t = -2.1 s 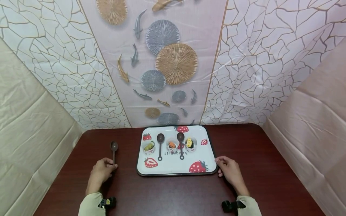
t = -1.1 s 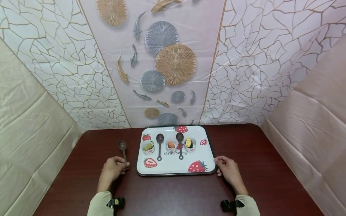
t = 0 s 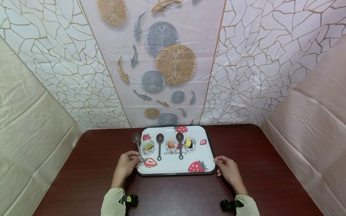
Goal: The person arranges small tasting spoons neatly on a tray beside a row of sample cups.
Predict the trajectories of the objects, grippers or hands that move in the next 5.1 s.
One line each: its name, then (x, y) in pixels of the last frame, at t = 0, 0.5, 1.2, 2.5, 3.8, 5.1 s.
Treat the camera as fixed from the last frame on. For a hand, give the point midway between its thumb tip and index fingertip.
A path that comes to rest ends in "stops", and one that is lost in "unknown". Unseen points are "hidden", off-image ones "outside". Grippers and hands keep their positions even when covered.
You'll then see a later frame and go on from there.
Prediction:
small dark brown spoon: (138, 145) (145, 144) (155, 145) (168, 145) (181, 145) (193, 147)
left hand: (144, 155) (150, 155) (160, 156) (173, 155) (185, 155) (196, 158)

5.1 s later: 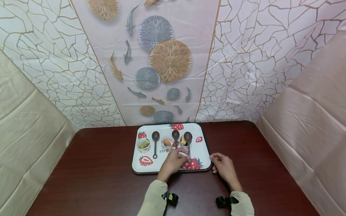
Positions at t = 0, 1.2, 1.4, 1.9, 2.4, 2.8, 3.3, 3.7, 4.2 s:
small dark brown spoon: (189, 145) (198, 145) (198, 145) (196, 146) stops
left hand: (192, 155) (202, 155) (203, 154) (201, 153) (201, 153) (200, 153) (200, 154) (204, 157) (193, 160)

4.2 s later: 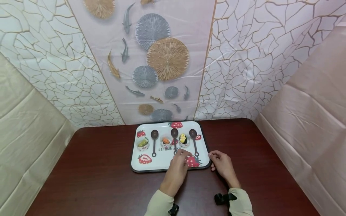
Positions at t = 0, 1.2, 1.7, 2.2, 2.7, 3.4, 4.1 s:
left hand: (192, 158) (133, 155) (135, 158) stops

